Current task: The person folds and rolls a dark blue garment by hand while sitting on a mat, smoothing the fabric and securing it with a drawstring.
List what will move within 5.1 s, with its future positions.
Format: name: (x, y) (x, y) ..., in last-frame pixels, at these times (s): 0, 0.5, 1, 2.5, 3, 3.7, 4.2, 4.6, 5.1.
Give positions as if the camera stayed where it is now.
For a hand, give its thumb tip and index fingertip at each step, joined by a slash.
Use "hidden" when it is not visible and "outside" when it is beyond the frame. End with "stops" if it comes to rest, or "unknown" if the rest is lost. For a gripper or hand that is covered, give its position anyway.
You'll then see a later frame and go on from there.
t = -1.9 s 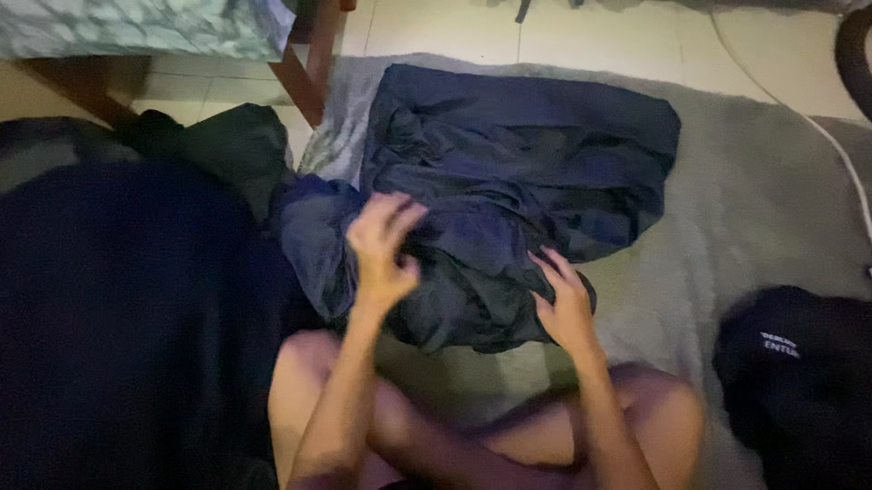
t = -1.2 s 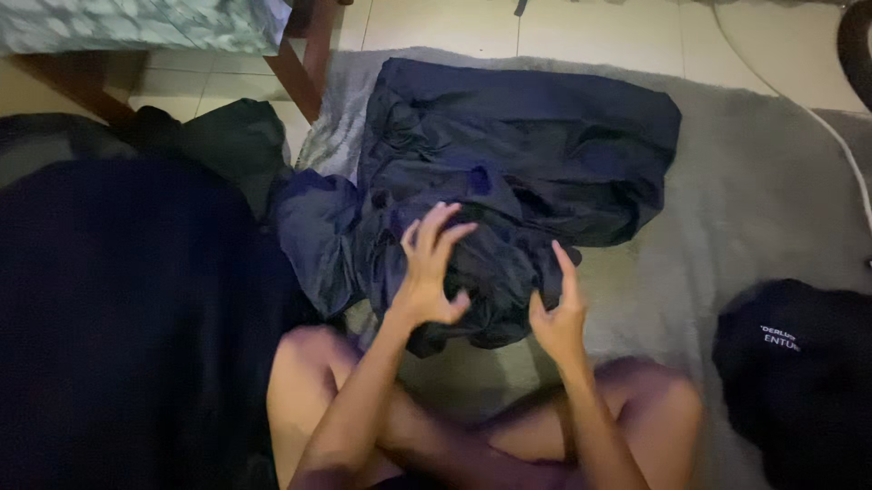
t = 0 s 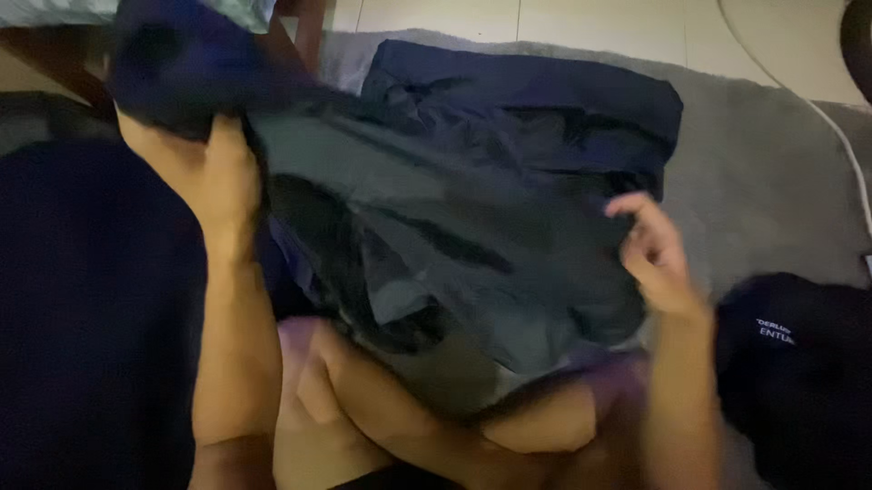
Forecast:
dark blue garment: (470, 197) (476, 152) (485, 252) (516, 230) (529, 223) (527, 221) (529, 228) (531, 231) (525, 223)
left hand: (226, 98)/(127, 58) (174, 119)/(201, 103) (402, 264)/(408, 233) (458, 257)/(460, 217) (423, 196)/(417, 186) (407, 161)/(411, 161) (403, 151)/(402, 141) (404, 150)/(401, 141) (416, 155)/(419, 176)
right hand: (628, 246)/(609, 217) (741, 145)/(797, 93) (558, 275)/(554, 228) (492, 217)/(505, 200) (394, 124)/(410, 124) (449, 145)/(450, 144) (430, 158)/(437, 176) (441, 156)/(441, 163) (436, 107)/(438, 90)

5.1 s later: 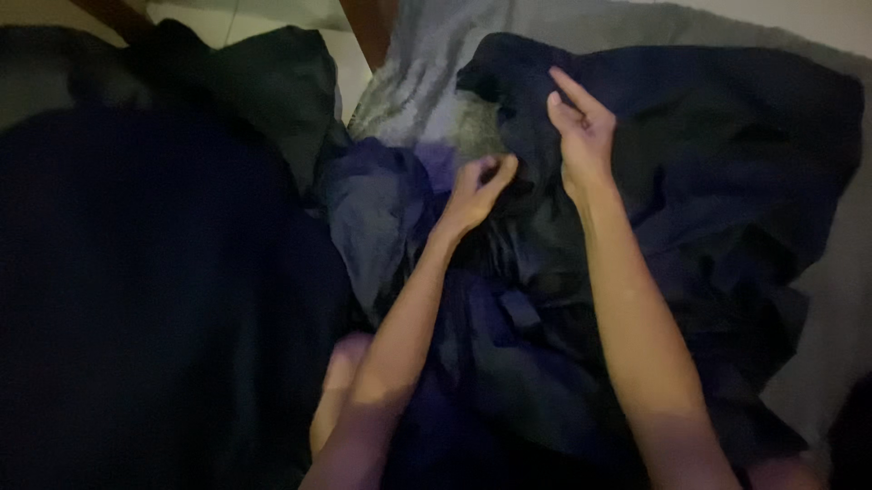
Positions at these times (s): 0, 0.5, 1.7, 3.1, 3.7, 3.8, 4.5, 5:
dark blue garment: (640, 259) (637, 257) (627, 258) (625, 297) stops
left hand: (514, 158)/(510, 181) (483, 144)/(479, 168) (510, 153)/(514, 160) (496, 220)/(488, 235) (524, 218)/(513, 233) (512, 211)/(510, 222) (508, 217)/(504, 223) (511, 241)/(512, 241)
right hand: (549, 96)/(552, 71) (528, 133)/(540, 142) (524, 159)/(535, 175) (575, 184)/(578, 186) (525, 227)/(546, 236) (519, 230)/(536, 237) (555, 203)/(562, 211) (550, 201)/(547, 201)

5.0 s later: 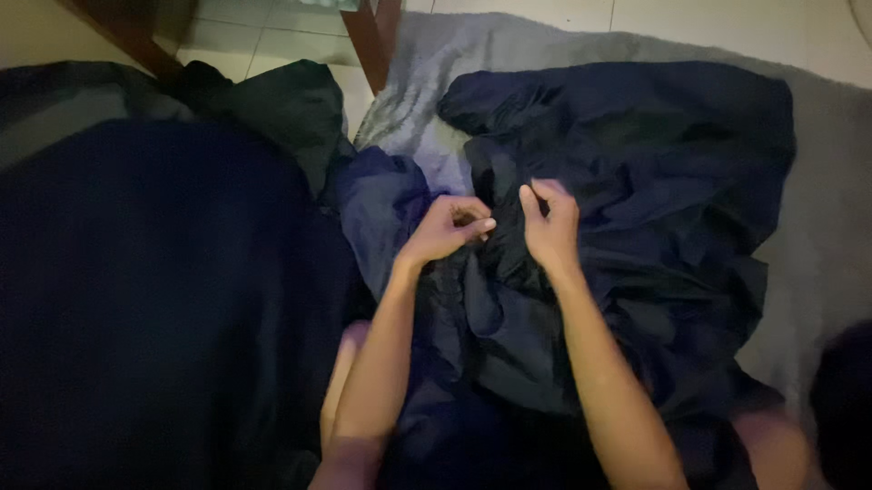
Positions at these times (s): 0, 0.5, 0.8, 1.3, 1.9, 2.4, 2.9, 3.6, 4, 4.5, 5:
left hand: (494, 221)/(495, 222) (484, 203)/(478, 209) (495, 225)/(485, 218) (481, 233)/(476, 230) (522, 328)/(530, 321) (499, 213)/(490, 214) (500, 225)/(483, 220) (470, 180)/(473, 193) (513, 213)/(471, 223) (485, 167)/(485, 185) (454, 217)/(462, 223)
right hand: (524, 185)/(523, 187) (490, 217)/(504, 222) (511, 206)/(520, 217) (551, 200)/(548, 205) (547, 199)/(548, 196) (532, 201)/(546, 193) (559, 207)/(553, 224) (532, 224)/(535, 220) (553, 182)/(543, 190) (489, 236)/(492, 242) (489, 220)/(487, 231)

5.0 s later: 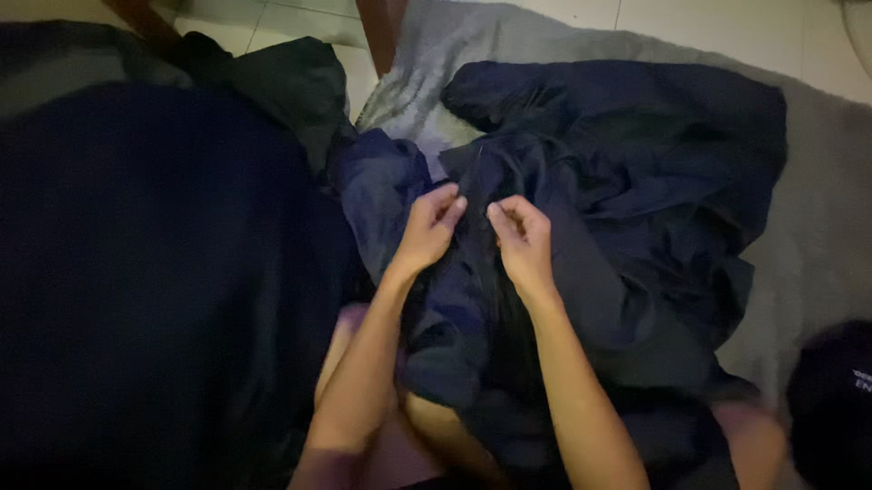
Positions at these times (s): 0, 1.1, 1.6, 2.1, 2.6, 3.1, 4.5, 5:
left hand: (459, 202)/(466, 208) (485, 214)/(474, 234) (491, 238)/(470, 239) (461, 189)/(459, 219) (463, 193)/(463, 228) (492, 216)/(479, 240) (503, 268)/(487, 296) (454, 232)/(468, 267)
right hand: (494, 206)/(491, 217) (524, 194)/(522, 190) (519, 181)/(517, 199) (480, 213)/(483, 234) (485, 216)/(496, 209) (510, 189)/(516, 196) (498, 225)/(498, 229) (504, 264)/(509, 253)

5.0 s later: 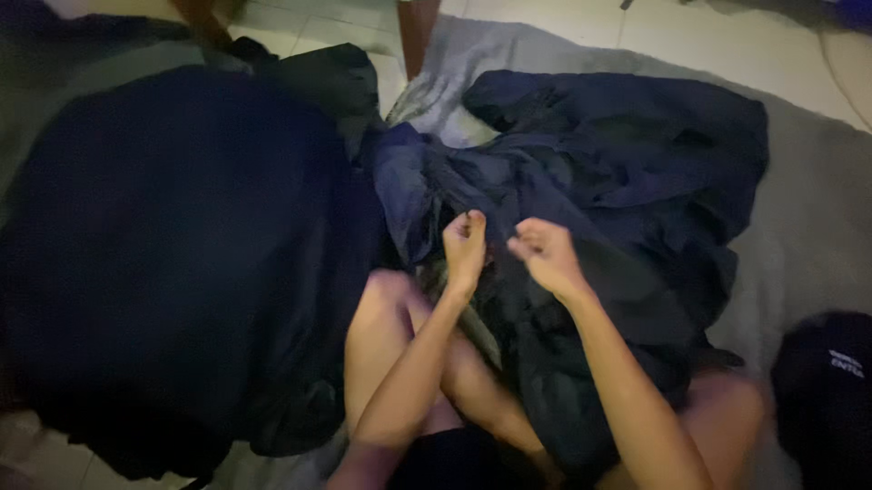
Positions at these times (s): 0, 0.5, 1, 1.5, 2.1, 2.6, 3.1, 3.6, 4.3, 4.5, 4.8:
dark blue garment: (593, 242) (593, 232) (594, 224) (590, 217) (588, 218) (592, 210) (591, 208) (604, 213) (628, 240) (612, 248) (581, 259)
left hand: (473, 206)/(484, 239) (499, 226)/(507, 229) (515, 224)/(522, 246) (541, 240)/(530, 226) (544, 239)/(544, 241) (540, 258)/(539, 257) (574, 288)/(553, 270) (572, 327)/(582, 272) (481, 386)/(490, 339) (520, 244)/(532, 201) (494, 314)/(450, 308)
right hand: (515, 239)/(519, 230) (514, 241)/(525, 241) (536, 224)/(544, 219) (570, 253)/(565, 242) (570, 187)/(557, 147) (579, 223)/(582, 213) (596, 228)/(606, 220) (592, 332)/(577, 321) outside/(651, 457) (642, 347)/(630, 281) (612, 315)/(639, 335)

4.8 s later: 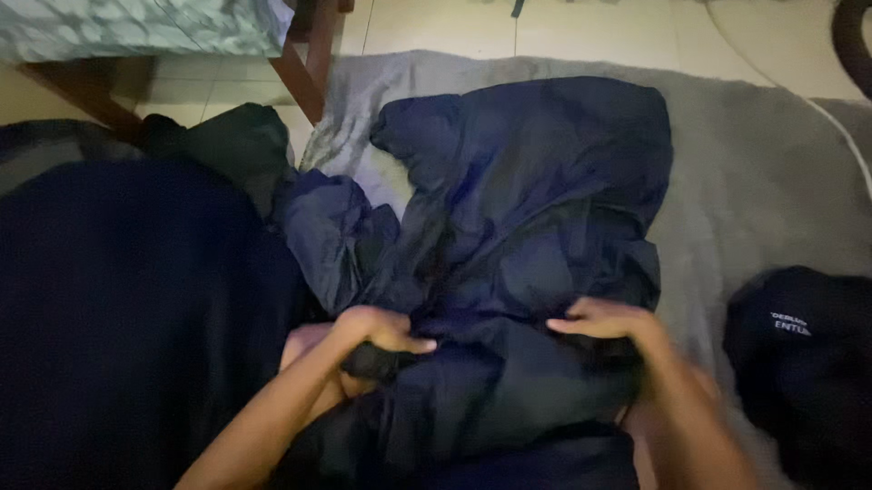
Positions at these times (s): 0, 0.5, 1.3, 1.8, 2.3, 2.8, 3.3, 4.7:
dark blue garment: (511, 272) (516, 255) (505, 238) (512, 252) (503, 278) (500, 291) (516, 303) (515, 218)
left hand: (435, 345)/(397, 344) (436, 138)/(410, 167) (437, 217)/(421, 181) (461, 305)/(467, 284) (421, 469)/(461, 415) (441, 482)/(446, 385) (396, 459)/(363, 454) (419, 291)/(387, 240)
right hand: (548, 324)/(583, 339) (541, 259)/(555, 216) (542, 236)/(550, 199) (528, 328)/(540, 327) outside/(473, 433) (561, 349)/(563, 329) (639, 410)/(640, 353) (581, 255)/(615, 226)

